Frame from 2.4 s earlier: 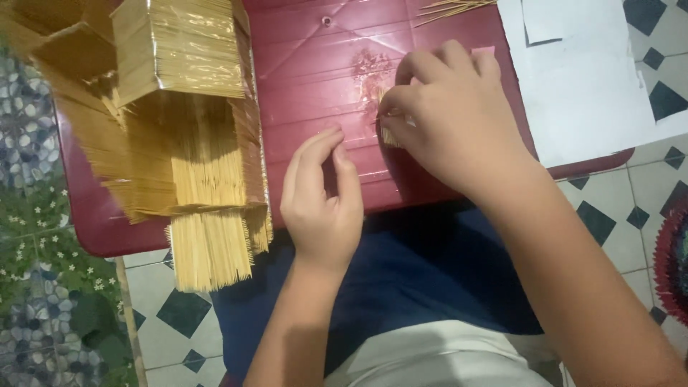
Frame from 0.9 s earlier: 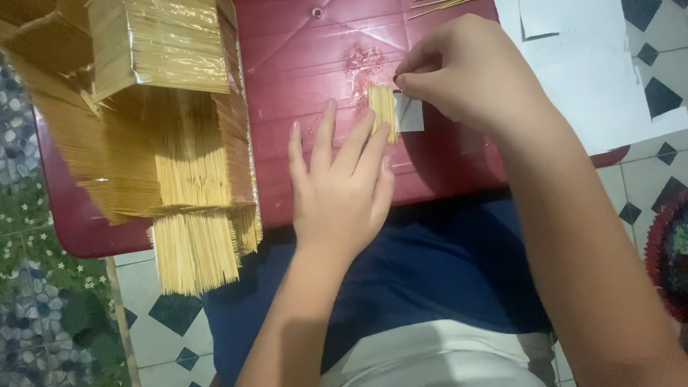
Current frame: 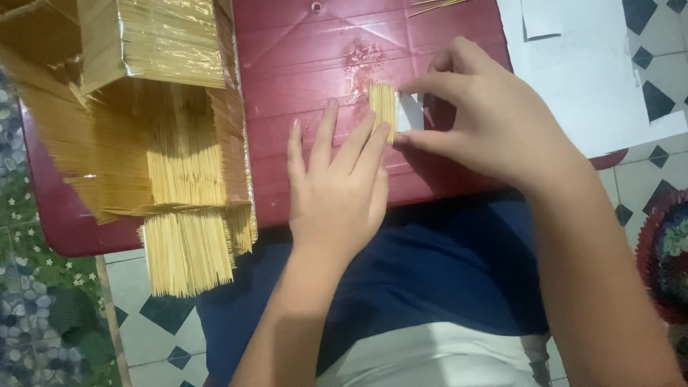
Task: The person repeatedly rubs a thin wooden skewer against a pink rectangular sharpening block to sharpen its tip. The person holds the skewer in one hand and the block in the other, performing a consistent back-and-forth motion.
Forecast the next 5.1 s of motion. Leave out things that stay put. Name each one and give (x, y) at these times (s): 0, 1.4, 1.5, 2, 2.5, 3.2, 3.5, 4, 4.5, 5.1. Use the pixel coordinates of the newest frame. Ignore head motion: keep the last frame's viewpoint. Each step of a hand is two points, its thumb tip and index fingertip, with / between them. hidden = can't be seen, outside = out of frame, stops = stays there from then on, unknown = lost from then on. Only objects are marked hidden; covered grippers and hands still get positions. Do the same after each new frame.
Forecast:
right hand: (402, 142)/(408, 89) (402, 148)/(404, 95) (399, 146)/(399, 87) (399, 143)/(401, 88) (400, 145)/(401, 90) (403, 133)/(401, 102) (409, 136)/(396, 117) (487, 70)/(461, 57) (496, 57)/(490, 44) (480, 48)/(445, 41)

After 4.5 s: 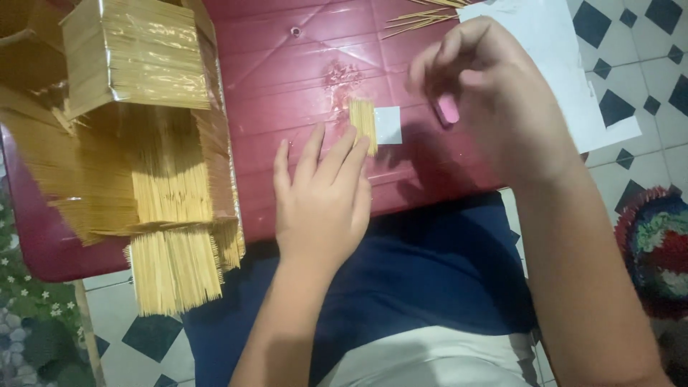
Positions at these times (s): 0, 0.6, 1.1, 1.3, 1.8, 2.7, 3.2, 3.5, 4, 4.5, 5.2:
pink sharpening block: (447, 109) (447, 109) (447, 109) (447, 109) (447, 109) (447, 109) (447, 109) (447, 109) (447, 109) (444, 90) (373, 263)
thin wooden skewer: hidden hidden hidden hidden hidden hidden (452, 30) (420, 154) (374, 227) (380, 238) (374, 235)
left hand: (361, 174)/(368, 140) (359, 173)/(366, 139) (359, 176)/(365, 141) (360, 174)/(367, 140) (360, 174)/(367, 140) (359, 174)/(366, 139) (360, 185)/(377, 168) (370, 215)/(402, 200) (378, 237)/(381, 202) (385, 259)/(401, 245) (370, 264)/(371, 270)
right hand: (457, 77)/(451, 65) (445, 67)/(414, 62) (460, 33)/(449, 23) (429, 27)/(422, 21) (446, 18)/(431, 4) (434, 22)/(434, 21) (442, 39)/(457, 32) (432, 129)/(446, 109) (387, 241)/(387, 236) (438, 111)/(457, 96) (400, 274)/(386, 252)

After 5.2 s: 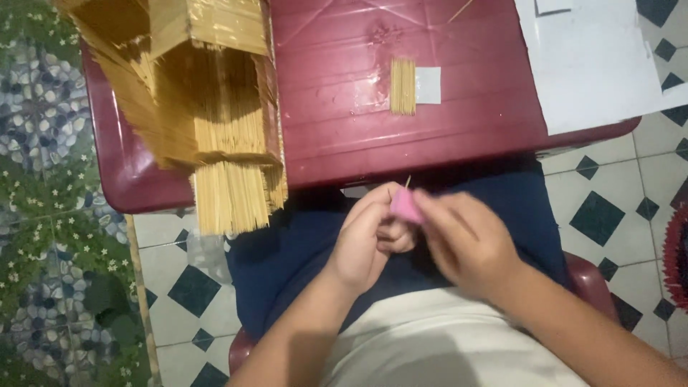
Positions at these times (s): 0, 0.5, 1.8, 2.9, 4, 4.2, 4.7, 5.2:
pink sharpening block: (406, 205) (421, 202) (437, 192) (414, 206) (402, 205) (423, 189) (423, 190) (431, 181)
thin wooden skewer: (407, 184) hidden (415, 197) (410, 190) (404, 189) (401, 195) (398, 188) (398, 186)
left hand: (402, 211)/(402, 216) (408, 220)/(413, 225) (404, 218)/(413, 230) (398, 220)/(409, 224) (392, 212)/(406, 221) (393, 212)/(404, 221) (388, 208)/(400, 219) (386, 207)/(399, 218)
right hand: (431, 227)/(418, 201) (451, 222)/(433, 199) (453, 212)/(445, 181) (439, 220)/(422, 204) (435, 222)/(407, 207) (456, 213)/(435, 196) (458, 212)/(434, 195) (462, 206)/(438, 188)

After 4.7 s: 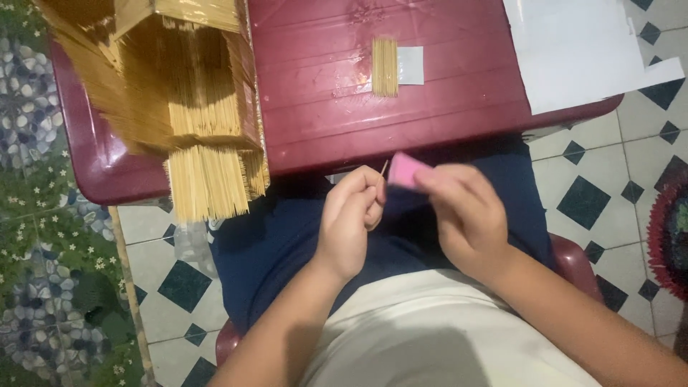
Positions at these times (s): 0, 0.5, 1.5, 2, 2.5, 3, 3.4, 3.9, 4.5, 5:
pink sharpening block: (409, 172) (416, 163) (416, 160) (414, 148) (397, 174) (398, 179) (391, 162) (406, 170) (400, 175) (419, 140)
thin wooden skewer: (384, 171) (383, 169) (382, 167) (380, 166) (381, 162) (382, 159) (383, 161) (384, 164) (390, 157) (383, 162)
left hand: (374, 192)/(386, 202) (372, 191)/(384, 201) (373, 189)/(383, 199) (372, 189)/(382, 200) (373, 191)/(386, 199) (372, 191)/(387, 196) (371, 184)/(387, 192) (378, 181)/(398, 189) stops
right hand: (444, 194)/(419, 176) (447, 188)/(423, 169) (446, 179)/(416, 162) (446, 177)/(418, 154) (427, 188)/(395, 174) (429, 192)/(394, 178) (428, 181)/(396, 163) (443, 185)/(416, 172) (435, 190)/(409, 175) (447, 171)/(430, 142)

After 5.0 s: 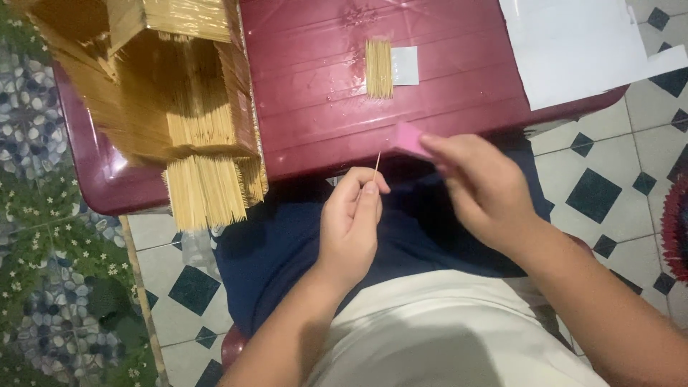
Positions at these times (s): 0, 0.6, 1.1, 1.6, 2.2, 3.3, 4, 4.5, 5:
pink sharpening block: (413, 141) (395, 159) (389, 170) (390, 175) (421, 144) (424, 159) (425, 174) (432, 156) (427, 163)
thin wooden skewer: (377, 164) (375, 176) (385, 155) (384, 156) (392, 161) (382, 159) (405, 153) (401, 176) (401, 167)
left hand: (371, 184)/(389, 194) (375, 185)/(394, 194) (374, 185)/(395, 193) (376, 182)/(397, 192) (382, 184)/(402, 188) (385, 176)/(388, 171) (405, 195)/(406, 176) (399, 193)/(406, 182) (394, 192)/(400, 183)
right hand: (443, 171)/(423, 143) (430, 180)/(404, 157) (429, 184)/(397, 163) (428, 190)/(396, 172) (444, 168)/(432, 131) (444, 172)/(428, 143) (434, 177)/(433, 157) (441, 160)/(437, 142) (436, 165)/(432, 148)

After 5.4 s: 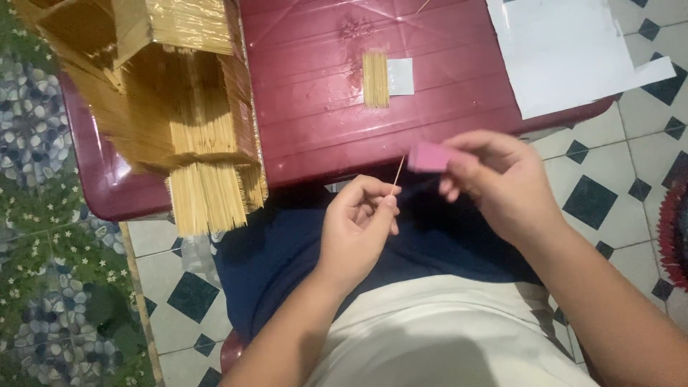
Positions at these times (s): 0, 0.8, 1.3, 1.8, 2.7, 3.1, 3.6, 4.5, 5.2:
pink sharpening block: (437, 158) (421, 179) (418, 184) (423, 179) (423, 175) (417, 177) (413, 181) (417, 177) (434, 163)
thin wooden skewer: (398, 174) (400, 162) (398, 164) (397, 164) (404, 158) (402, 160) (400, 162) (403, 162) (398, 176)
right hand: (449, 158)/(444, 144) (426, 183)/(424, 166) (426, 185)/(419, 168) (431, 180)/(424, 166) (433, 178)/(428, 163) (428, 180)/(422, 164) (422, 182)/(414, 169) (428, 179)/(421, 165) (446, 162)/(441, 150)

